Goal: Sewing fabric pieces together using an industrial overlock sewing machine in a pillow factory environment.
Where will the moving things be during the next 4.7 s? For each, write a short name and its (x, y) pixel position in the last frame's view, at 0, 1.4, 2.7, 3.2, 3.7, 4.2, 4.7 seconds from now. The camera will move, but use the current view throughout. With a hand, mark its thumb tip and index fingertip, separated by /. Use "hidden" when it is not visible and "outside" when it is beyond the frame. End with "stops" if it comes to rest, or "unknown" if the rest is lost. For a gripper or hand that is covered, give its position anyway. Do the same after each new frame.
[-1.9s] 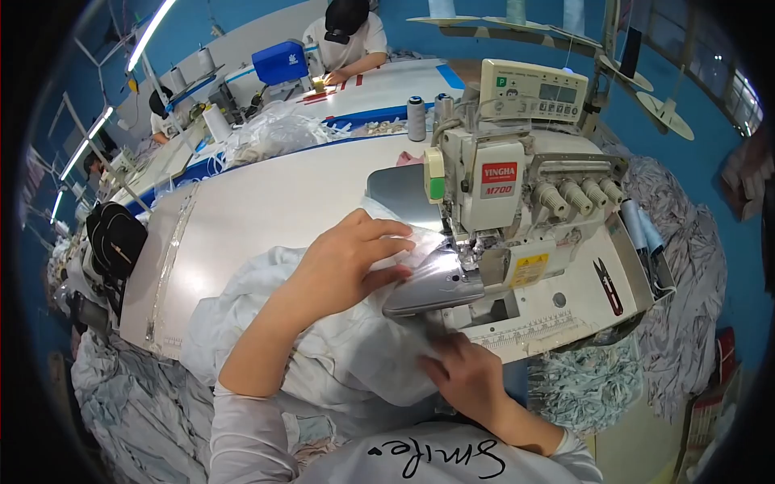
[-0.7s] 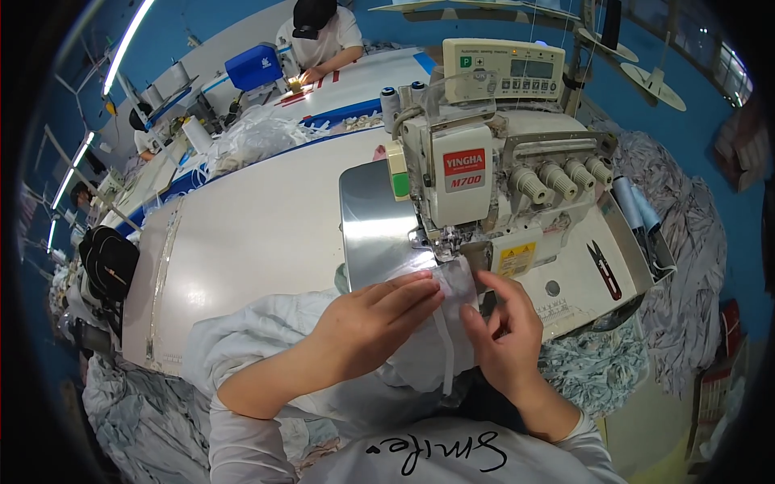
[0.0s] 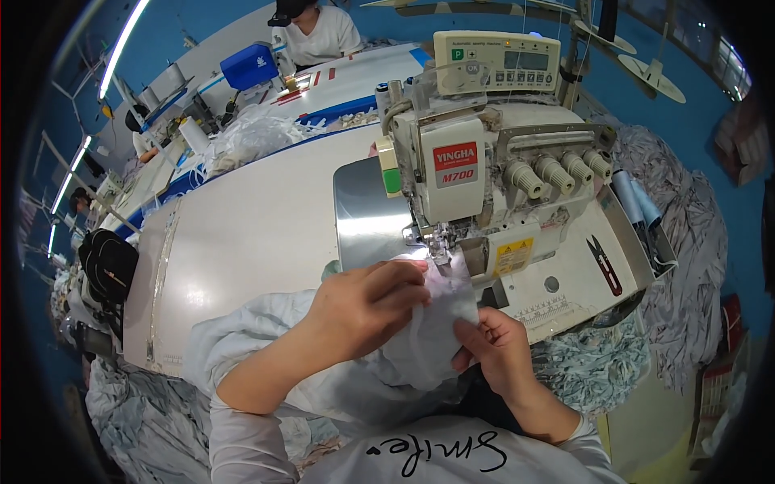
large pale blue-white fabric cover: (339, 363) (375, 305) (358, 310) (346, 305) (331, 286) (322, 259) (341, 299)
left hand: (403, 306)/(424, 295) (343, 164)/(346, 150) (244, 363)/(242, 362) (201, 292)/(197, 284) (147, 171)/(153, 158) (177, 159)/(182, 146) (208, 205)/(207, 203)
right hand: (459, 326)/(452, 326) (480, 383)/(476, 378) (451, 311)/(452, 319) (447, 311)/(452, 321) (447, 311)/(453, 322) (447, 312)/(453, 321) (451, 307)/(453, 316)

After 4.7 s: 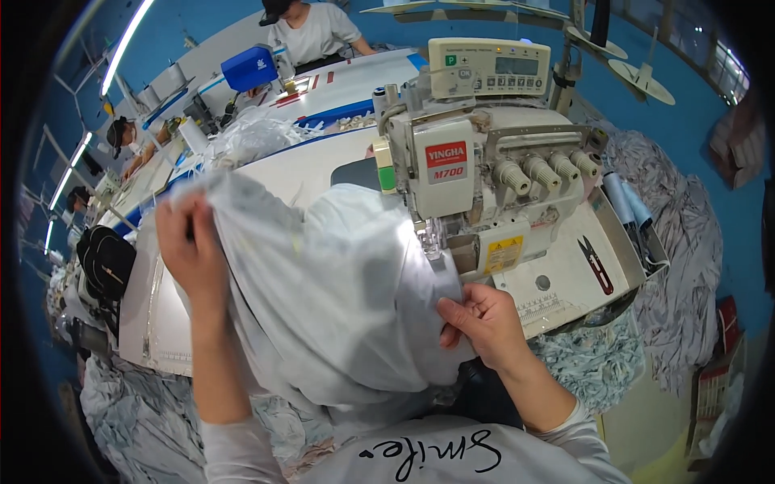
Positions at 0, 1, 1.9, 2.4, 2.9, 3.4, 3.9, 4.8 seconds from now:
large pale blue-white fabric cover: (333, 296) (289, 267) (288, 295) (314, 305) (313, 303) (301, 289) (326, 304) (315, 262)
left hand: (202, 205)/(201, 203) (169, 115)/(167, 109) (174, 177)/(166, 142) (199, 279)/(198, 285) (281, 341)/(269, 311) (159, 153)/(155, 151) (268, 296)/(262, 293) (186, 83)/(185, 82)

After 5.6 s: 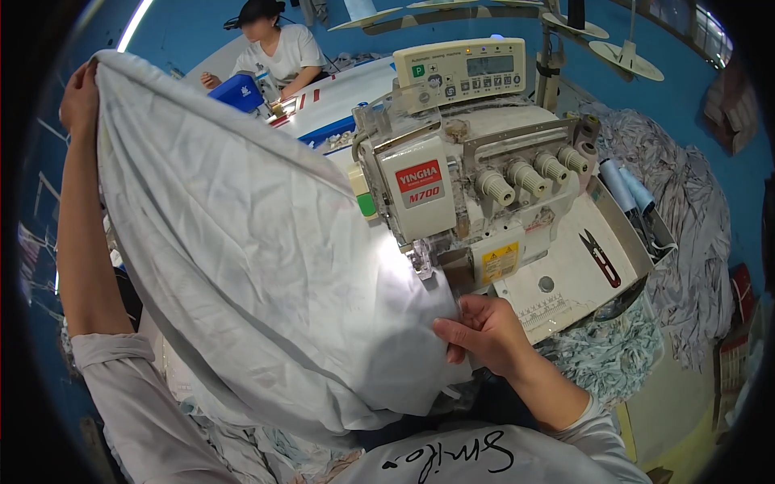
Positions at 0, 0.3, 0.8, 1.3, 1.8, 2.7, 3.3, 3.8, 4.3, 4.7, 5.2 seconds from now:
large pale blue-white fabric cover: (272, 254) (274, 274) (315, 310) (332, 309) (315, 320) (331, 314) (325, 332) (312, 358) (324, 359) (329, 363) (342, 358)
left hand: (94, 63)/(88, 66) (73, 124)/(71, 132) (302, 285)/(299, 271) (260, 220)/(260, 216) (411, 366)/(448, 323) (396, 329)/(415, 315) (355, 251)/(359, 250) (342, 303)/(356, 295) (371, 349)/(403, 335) (381, 333)/(413, 311) (393, 332)/(422, 304)
right hand: (437, 325)/(448, 335) (435, 326)/(446, 335) (443, 317)/(444, 324) (438, 320)/(445, 326) (442, 320)/(449, 332) (440, 324)/(438, 303) (405, 405)/(418, 391) (437, 392)/(449, 361) (451, 396)/(457, 387) (448, 315)/(440, 292) (451, 338)/(448, 333)

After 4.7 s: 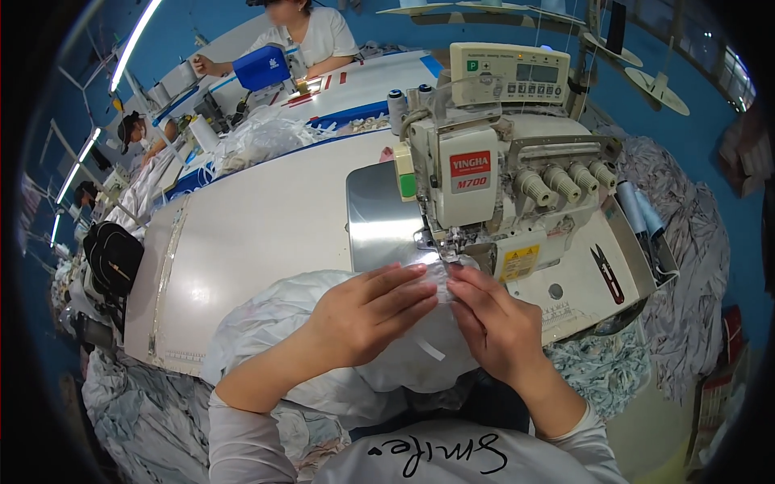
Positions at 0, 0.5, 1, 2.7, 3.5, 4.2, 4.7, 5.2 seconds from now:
large pale blue-white fabric cover: (339, 345) (351, 342) (355, 344) (285, 396) (253, 405) (265, 383) (278, 375) (329, 384)
left hand: (396, 319)/(433, 300) (407, 319)/(442, 293) (397, 311)/(432, 286) (294, 415)/(273, 421) (199, 406)/(222, 397) (45, 300)/(58, 289) (66, 277)/(82, 266) outside
right hand: (464, 308)/(461, 284) (462, 332)/(459, 327) (462, 331)/(457, 322) (348, 359)/(324, 362) (244, 411)/(252, 416) (315, 412)/(325, 410) unknown

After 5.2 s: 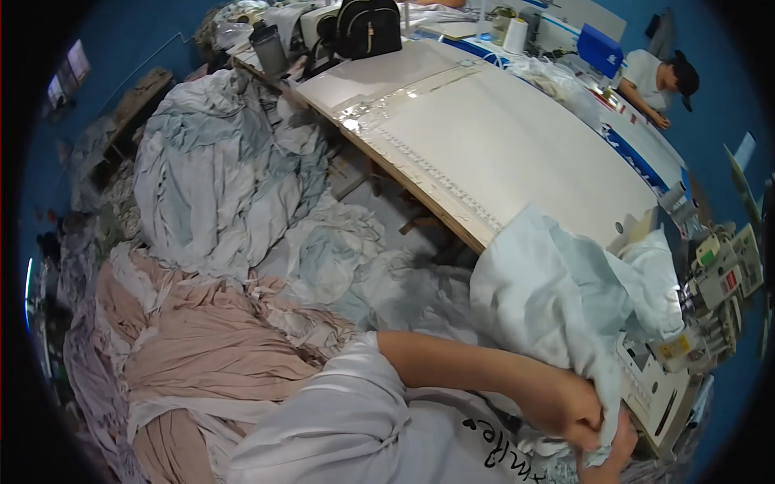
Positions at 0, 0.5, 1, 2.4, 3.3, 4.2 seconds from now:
large pale blue-white fabric cover: (557, 302) (571, 349) (568, 304) (639, 280) (665, 249) (641, 265)
left hand: (586, 448)/(581, 440) (469, 310)/(480, 277) (371, 216)/(395, 198) (584, 161)/(569, 128) (647, 44)/(641, 30) (588, 92)/(598, 85)
right hand: (598, 433)/(609, 412) (543, 449)/(538, 439) (553, 386)/(566, 380) (651, 335)/(639, 342) stops

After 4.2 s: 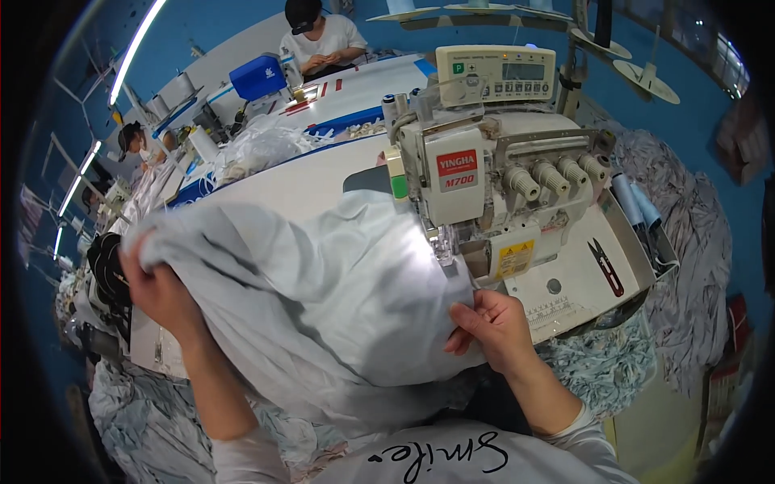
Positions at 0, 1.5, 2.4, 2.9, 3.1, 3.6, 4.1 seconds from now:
large pale blue-white fabric cover: (333, 302) (320, 287) (326, 312) (316, 304) (305, 297) (345, 290) (327, 298)
left hand: (153, 251)/(152, 232) (293, 377)/(288, 354) (280, 357)/(274, 342) (157, 230)/(148, 220) (132, 186)/(122, 169) (244, 267)/(224, 226) (202, 241)/(195, 231)

